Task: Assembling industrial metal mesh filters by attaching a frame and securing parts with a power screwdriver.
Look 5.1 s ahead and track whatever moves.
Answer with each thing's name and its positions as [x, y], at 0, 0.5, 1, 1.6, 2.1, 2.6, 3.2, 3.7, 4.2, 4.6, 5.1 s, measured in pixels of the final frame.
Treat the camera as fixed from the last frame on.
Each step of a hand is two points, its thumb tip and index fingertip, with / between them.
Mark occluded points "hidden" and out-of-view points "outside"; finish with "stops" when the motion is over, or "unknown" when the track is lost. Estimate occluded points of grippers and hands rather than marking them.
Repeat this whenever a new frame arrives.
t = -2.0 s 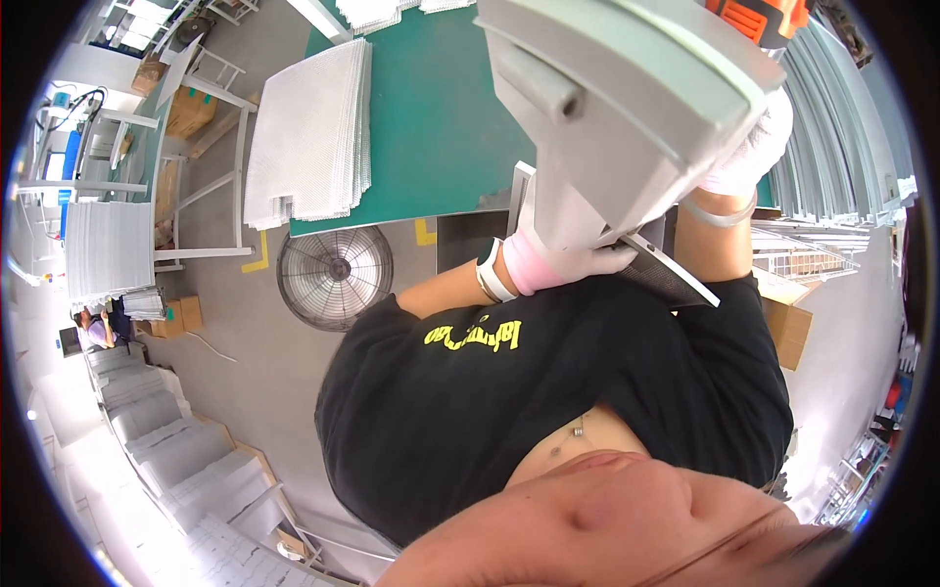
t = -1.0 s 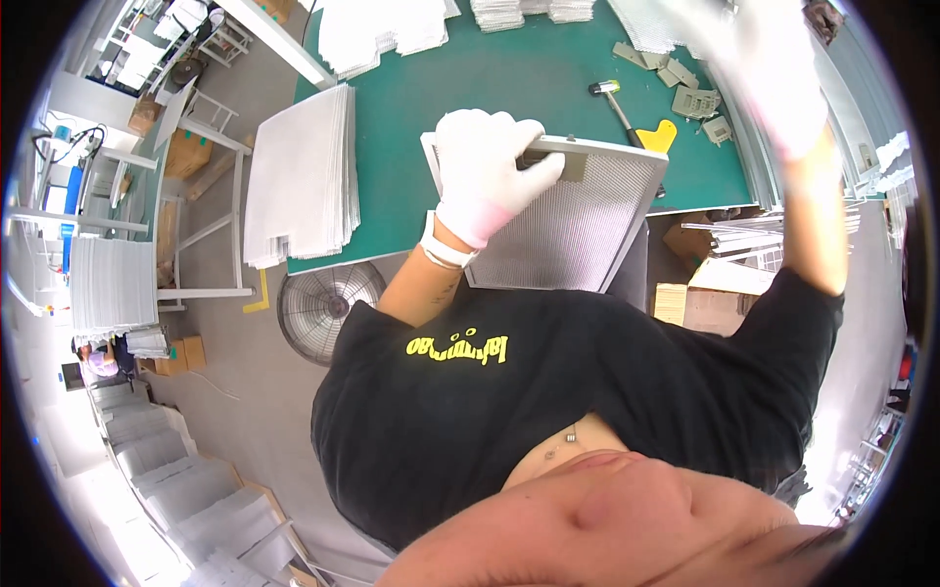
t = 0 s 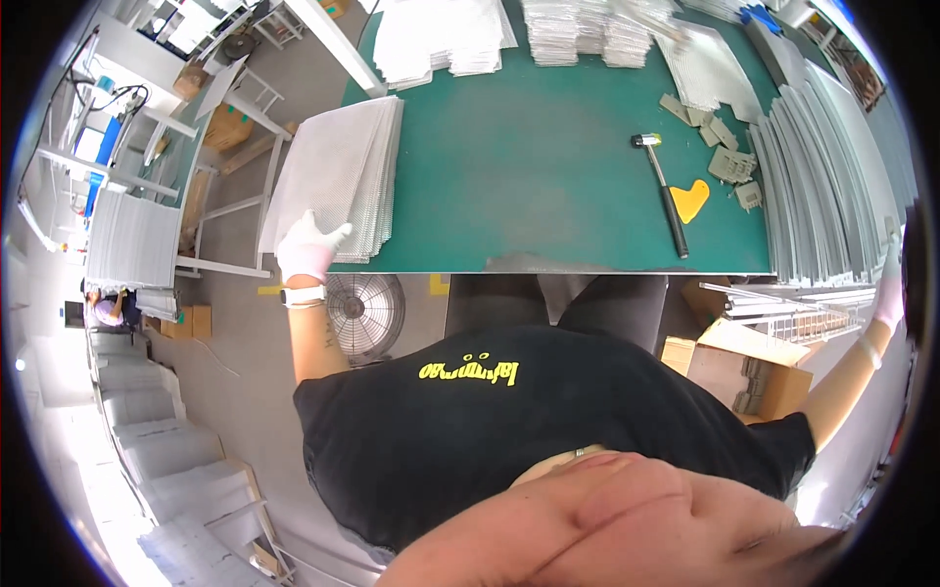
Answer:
power screwdriver with gray feeder: [698, 7] outside stops
notched metal mesh sheet: [326, 176] [296, 154] [461, 160] [506, 141] [513, 162] [514, 168] [519, 168] [539, 160] [521, 155] [521, 155] hidden
notched metal mesh sheet: hidden [582, 8] outside [514, 164] [514, 164] [511, 168] [514, 166] hidden hidden hidden hidden
notched metal mesh sheet: hidden hidden hidden hidden hidden hidden hidden [682, 23] [575, 62] [517, 141] [524, 161]
left hand: [356, 218]/[313, 199] [271, 201]/[268, 198] [471, 293]/[442, 249] [396, 206]/[453, 181] [486, 202]/[450, 174] [486, 205]/[449, 176] [485, 207]/[466, 169] [513, 143]/[497, 109] [437, 135]/[452, 114] [486, 200]/[438, 164] [496, 198]/[469, 166]
right hand: [890, 249]/[895, 239] [536, 42]/[545, 30] outside [616, 223]/[622, 204] [591, 219]/[599, 200] [588, 225]/[596, 206] [608, 210]/[611, 191] [703, 12]/outside [696, 80]/[692, 51] [601, 215]/[605, 188] [596, 215]/[601, 193]

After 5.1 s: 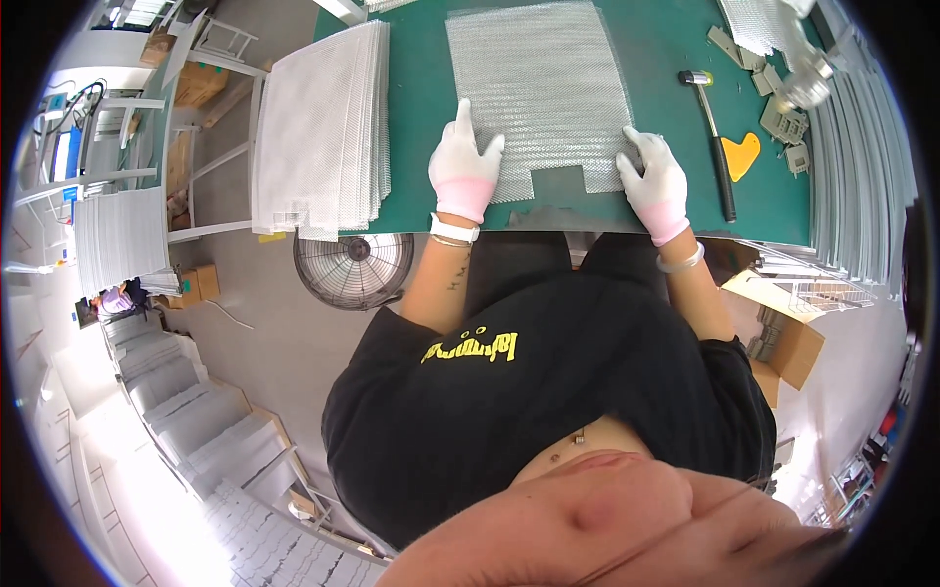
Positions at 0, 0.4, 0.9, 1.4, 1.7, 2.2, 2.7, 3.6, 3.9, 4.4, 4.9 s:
notched metal mesh sheet: hidden hidden hidden outside outside outside outside [537, 85] [534, 94] [540, 93] [544, 95]
notched metal mesh sheet: hidden hidden hidden outside outside outside outside outside outside outside [771, 18]
left hand: [503, 139]/[464, 103] [501, 141]/[467, 108] [501, 140]/[474, 105] [499, 121]/[474, 83] [436, 132]/[401, 88] [442, 136]/[408, 91] [373, 122]/[395, 82] [482, 133]/[452, 102] [480, 137]/[451, 107] [483, 137]/[458, 104] [483, 140]/[458, 103]
right hand: [624, 157]/[629, 130] [623, 157]/[628, 130] [624, 153]/[629, 126] outside outside outside outside [597, 169]/[644, 119] [592, 172]/[635, 123] [602, 174]/[631, 137] [719, 22]/[743, 22]

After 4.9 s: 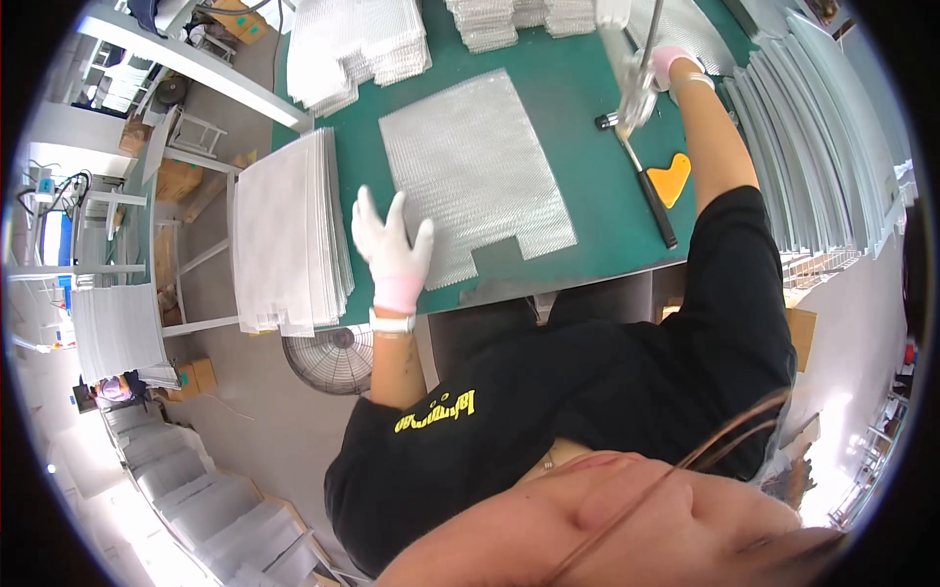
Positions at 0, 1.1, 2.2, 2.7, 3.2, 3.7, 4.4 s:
notched metal mesh sheet: [679, 29] [474, 220] [462, 187] [487, 209] [479, 227] [480, 237] [483, 238]
gray plastic latch: hidden hidden [711, 134] [711, 129] [534, 338] [515, 318] [509, 327]
left hand: [429, 227]/[401, 197] [471, 229]/[451, 184] [455, 224]/[415, 191] [459, 251]/[439, 202] [476, 302]/[496, 303] [482, 295]/[495, 293] [507, 306]/[519, 308]
right hand: [639, 49]/[663, 39] [624, 185]/[668, 121] [546, 192]/[550, 161] [709, 135]/[707, 121] [556, 316]/[559, 310] [530, 306]/[527, 304] [556, 282]/[550, 289]

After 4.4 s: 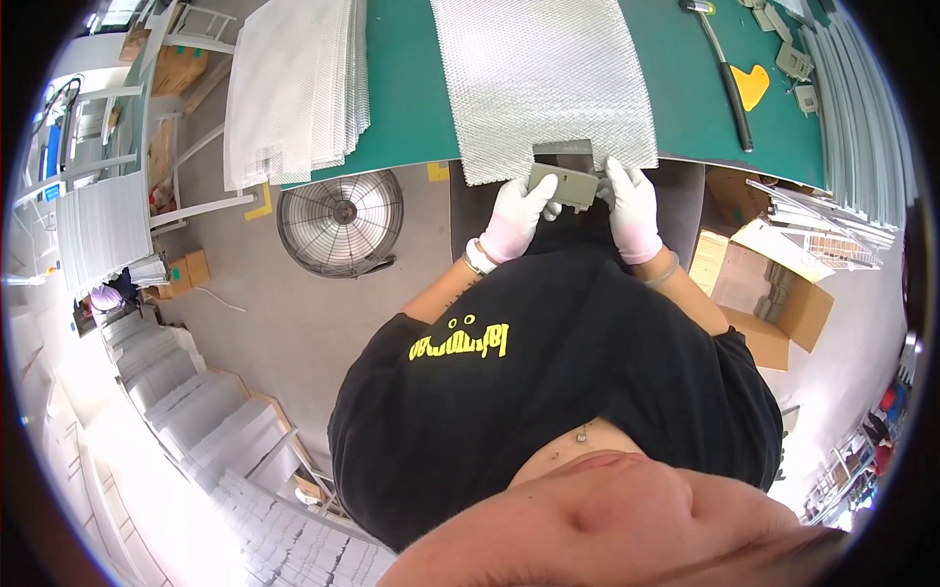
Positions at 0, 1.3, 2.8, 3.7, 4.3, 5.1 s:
notched metal mesh sheet: [543, 76] [580, 102] [604, 17] stops
gray plastic latch: [564, 186] [641, 192] hidden [629, 100] stops
aluminum frame strip: hidden hidden [804, 214] [642, 244] [675, 214] [659, 216]
left hand: [550, 176]/[561, 183] [625, 165]/[632, 114] [619, 140]/[641, 111] [260, 170]/[325, 154] [491, 103]/[452, 70] [656, 77]/[663, 70]
right hand: [610, 158]/[599, 168] [645, 175]/[624, 170] [740, 175]/[729, 178] [866, 270]/[861, 264] [730, 7]/[716, 7] [675, 140]/[670, 103]

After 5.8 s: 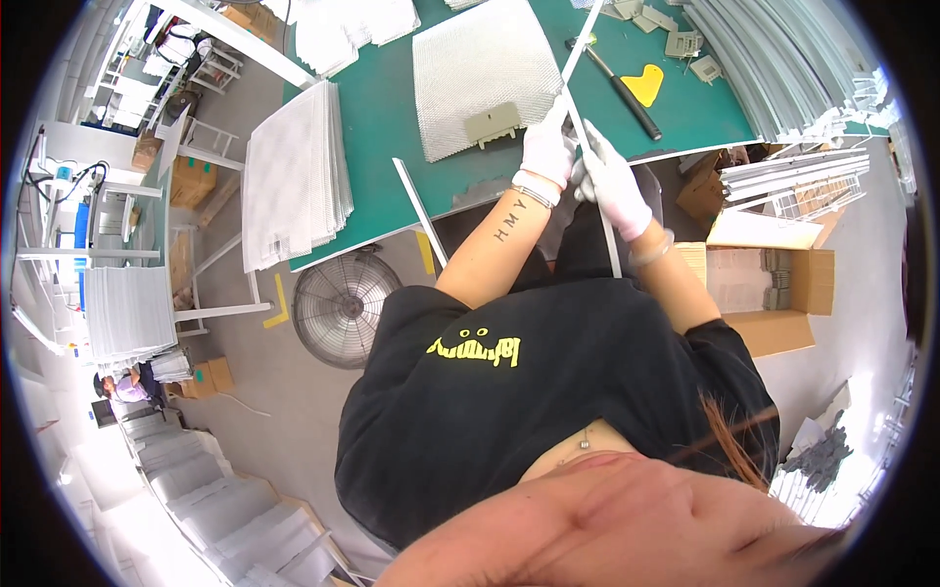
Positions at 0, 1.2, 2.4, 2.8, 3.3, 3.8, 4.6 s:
notched metal mesh sheet: [485, 73] [434, 46] [418, 21] [429, 44] [428, 40] [429, 45] [431, 67]
gray plastic latch: [492, 123] [447, 154] [387, 78] [397, 76] [402, 71] [415, 79] hidden
aluminum frame strip: [608, 235] [619, 224] [476, 153] [479, 146] stops
left hand: [568, 115]/[568, 100] [380, 199]/[373, 160] [342, 85]/[334, 84] [367, 113]/[366, 125] [312, 93]/[316, 112] [319, 116]/[313, 125] [363, 117]/[360, 118]
right hand: [586, 150]/[579, 125] [592, 123]/[585, 104] outside [564, 32]/[557, 25] outside outside [566, 32]/[565, 24]

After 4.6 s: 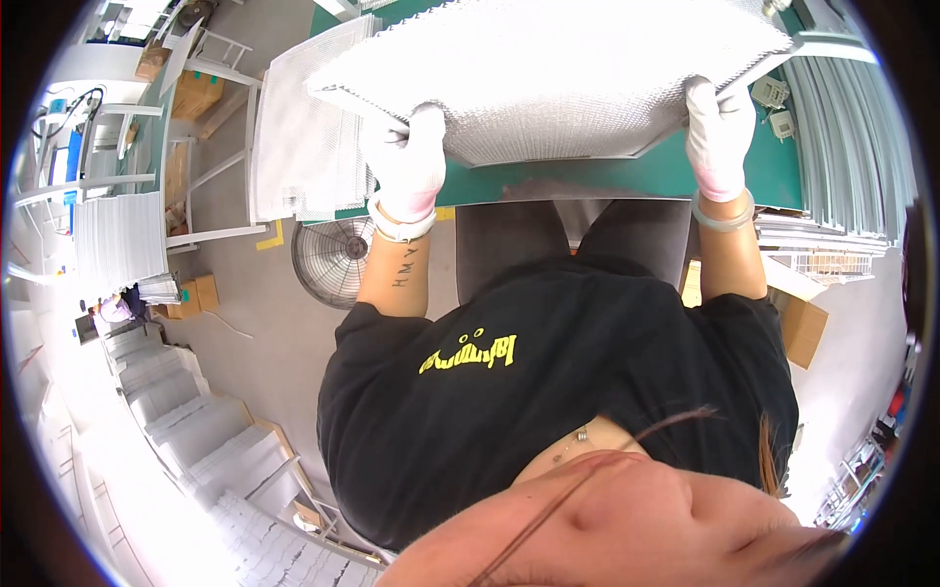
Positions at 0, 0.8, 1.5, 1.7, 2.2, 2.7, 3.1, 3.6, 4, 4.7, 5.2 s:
notched metal mesh sheet: [551, 85] [601, 274] [567, 132] [535, 73] [549, 81] [599, 145] [594, 71] [592, 80] [567, 88] [559, 73] [557, 71]
gray plastic latch: hidden [568, 149] [554, 142] [550, 140] [563, 131] [575, 135] [584, 139] [582, 151] [568, 160] [562, 158] [561, 153]
aluminum frame strip: [558, 160] [560, 137] [812, 89] [565, 140] [579, 129] [832, 139] [585, 149] [583, 161] [565, 168] [556, 169] [555, 163]
left hand: [423, 94]/[419, 94] [519, 265]/[562, 217] [391, 208]/[413, 148] [374, 43]/[356, 71] [370, 108]/[365, 118] [453, 187]/[446, 176] [446, 61]/[427, 82] [474, 40]/[457, 7] [466, 32]/[363, 3] [423, 16]/outside [426, 31]/[394, 1]
right hand: [685, 67]/[683, 54] [765, 319]/[750, 299] [678, 121]/[719, 65] [585, 128]/[657, 65] [732, 26]/[738, 28] [794, 138]/[861, 151] [759, 69]/[743, 8] [707, 47]/[673, 3] [650, 42]/[597, 3] [637, 11]/outside [643, 7]/outside

